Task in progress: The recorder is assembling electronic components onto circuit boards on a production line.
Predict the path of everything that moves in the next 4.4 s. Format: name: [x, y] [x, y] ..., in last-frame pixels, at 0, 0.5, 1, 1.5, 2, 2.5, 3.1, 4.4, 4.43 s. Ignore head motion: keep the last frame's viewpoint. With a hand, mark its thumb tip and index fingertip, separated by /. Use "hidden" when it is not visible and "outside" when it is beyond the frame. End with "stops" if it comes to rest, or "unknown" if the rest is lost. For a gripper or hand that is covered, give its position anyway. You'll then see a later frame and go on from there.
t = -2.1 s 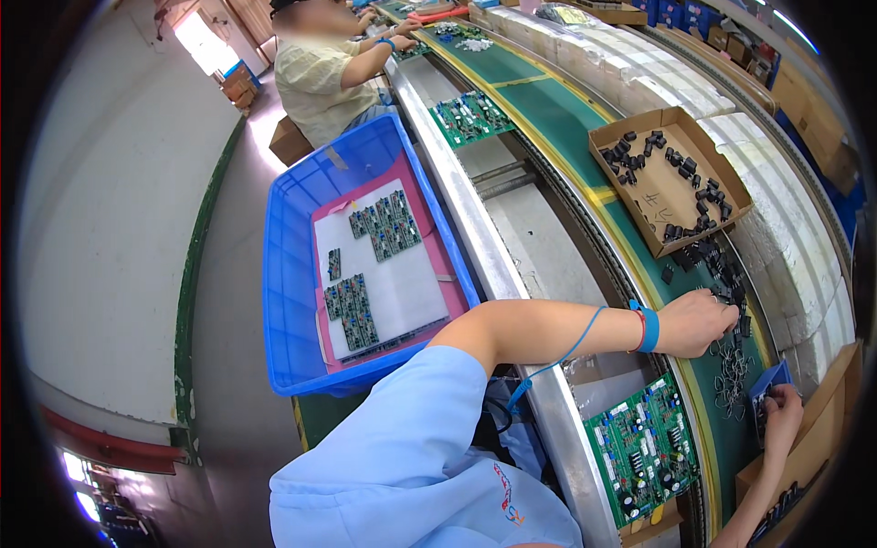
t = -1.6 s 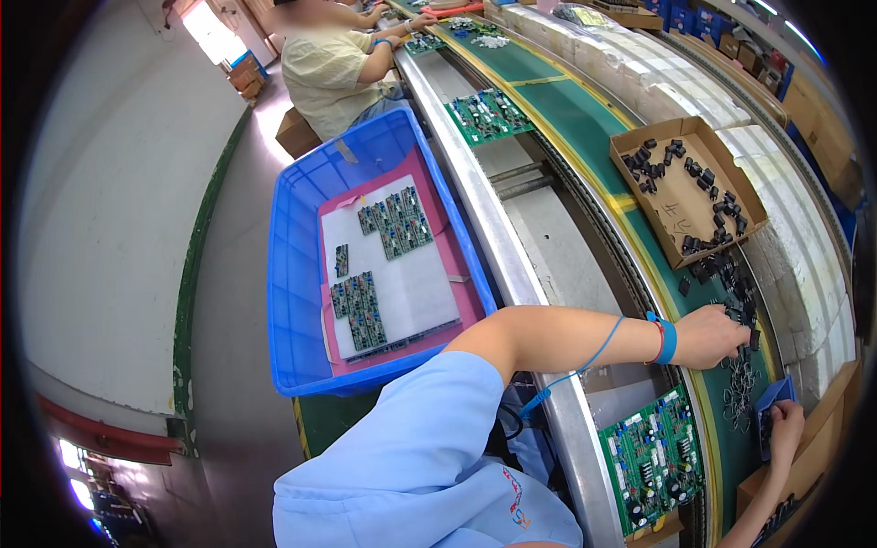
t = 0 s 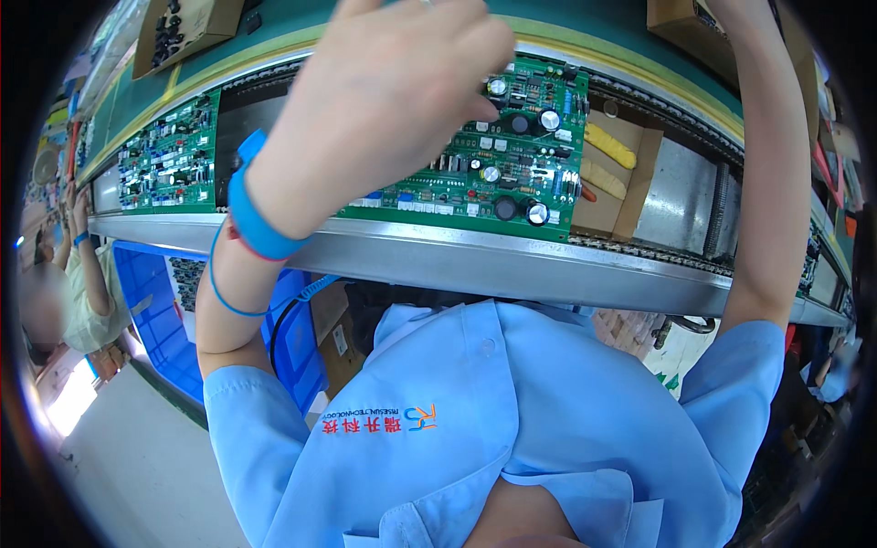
left hand: [468, 88]/[467, 67] outside outside outside outside [431, 189]/[432, 163] [457, 187]/[459, 173] [463, 189]/[459, 176] [465, 190]/[461, 177]

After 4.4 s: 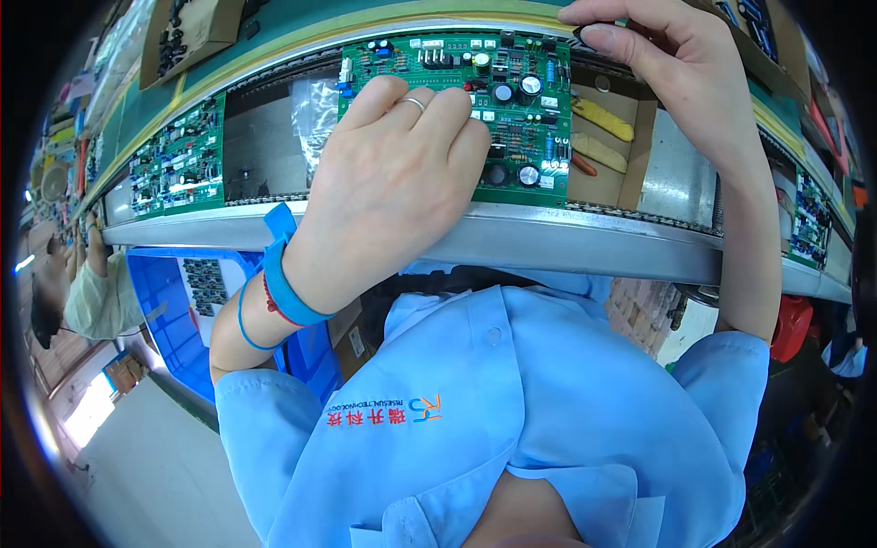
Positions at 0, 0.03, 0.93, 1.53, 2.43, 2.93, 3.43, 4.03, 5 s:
left hand: [461, 161]/[455, 147] [462, 161]/[456, 147] [288, 2]/outside outside outside [200, 108]/[193, 102] [262, 318]/[248, 329] [266, 325]/[245, 325] [239, 80]/[189, 28]
right hand: [584, 42]/[576, 26] [585, 41]/[576, 25] [535, 115]/[509, 93] [539, 119]/[512, 105] outside outside outside outside outside

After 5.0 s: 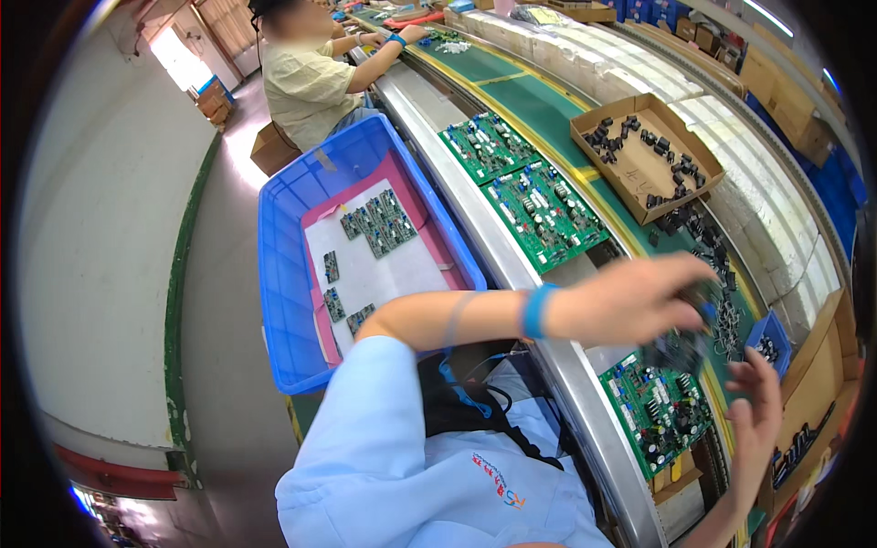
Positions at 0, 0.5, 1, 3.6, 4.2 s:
small narrow circuit board: [674, 351] [776, 366] [717, 376] [674, 368] [673, 383]
small narrow circuit board: [696, 304] [697, 289] [697, 278] hidden [714, 343]
left hand: [683, 326]/[706, 276] [754, 310]/[744, 317] [708, 265]/[732, 260] [734, 275]/[736, 272] [718, 340]/[726, 320]
right hand: [741, 398]/[755, 358] [773, 371]/[775, 353] [721, 385]/[725, 367] [681, 388]/[682, 370] [726, 355]/[736, 334]

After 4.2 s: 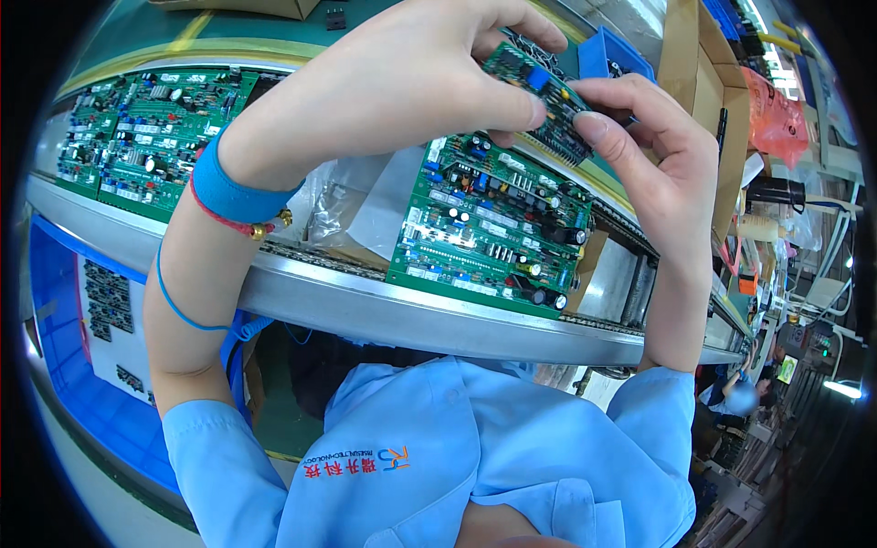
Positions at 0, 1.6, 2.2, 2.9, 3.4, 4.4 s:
small narrow circuit board: [539, 101] [467, 245] [463, 258] stops
right hand: [582, 119]/[579, 77] [510, 264]/[501, 248] [381, 343]/[375, 314] [377, 329]/[374, 290] [373, 324]/[364, 273] [374, 324]/[381, 298]

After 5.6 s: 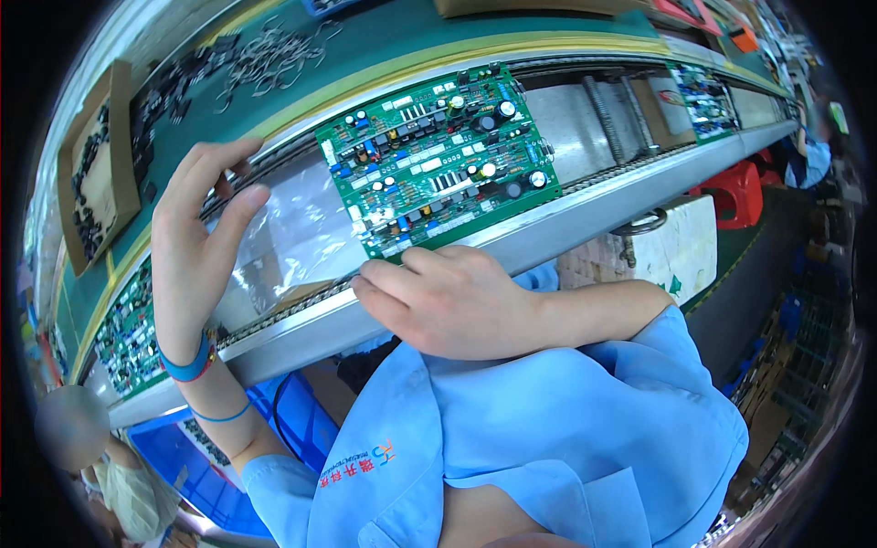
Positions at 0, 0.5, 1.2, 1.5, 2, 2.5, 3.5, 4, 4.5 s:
large green circuit board: [436, 160] [597, 117] [660, 109] [676, 105] [674, 96] [725, 99] stops
large green circuit board: [137, 332] [137, 332] [137, 332] [137, 332] [137, 332] [137, 332] [170, 306] [304, 223] [343, 205]
left hand: [255, 197]/[254, 148] [279, 204]/[282, 161] [323, 215]/[327, 185] [317, 220]/[323, 188] [321, 226]/[322, 194] [186, 264]/[176, 252] [161, 325]/[168, 329] [324, 264]/[313, 250] [279, 113]/[273, 118]
right hand: [400, 308]/[382, 286] [560, 227]/[540, 200] [619, 188]/[610, 163] [641, 181]/[633, 156] [670, 159]/[663, 138] [718, 136]/[717, 124] [578, 18]/[569, 10] [556, 24]/[537, 10] [561, 25]/[546, 13]

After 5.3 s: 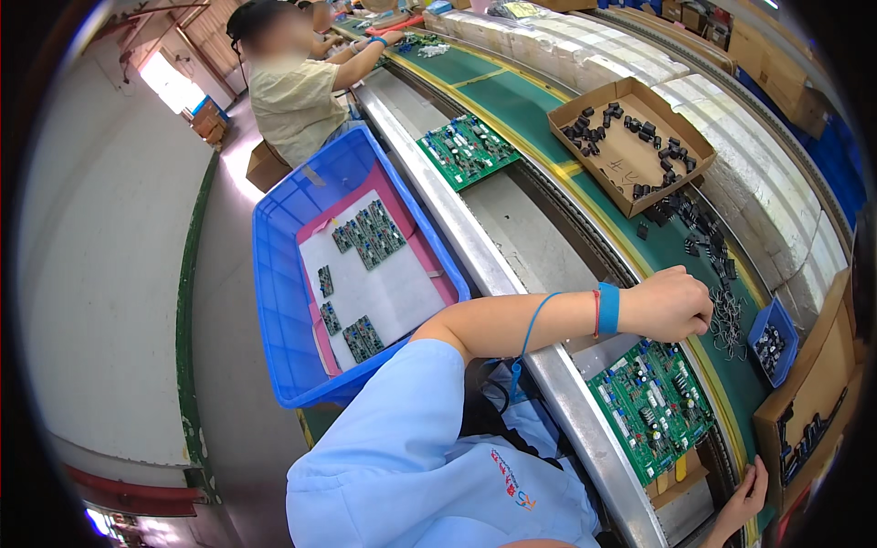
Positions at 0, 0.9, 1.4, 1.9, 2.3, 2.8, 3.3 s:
left hand: [698, 333]/[693, 332] [688, 291]/[691, 286] [700, 299]/[692, 282] [703, 296]/[698, 287] [705, 298]/[700, 288] [700, 294]/[700, 285] [693, 202]/[699, 193]
right hand: [755, 470]/[760, 458] [747, 464]/[752, 452] [730, 402]/[740, 380] [731, 337]/[732, 329] [813, 371]/[818, 369] [786, 405]/[797, 385] [797, 399]/[801, 388]

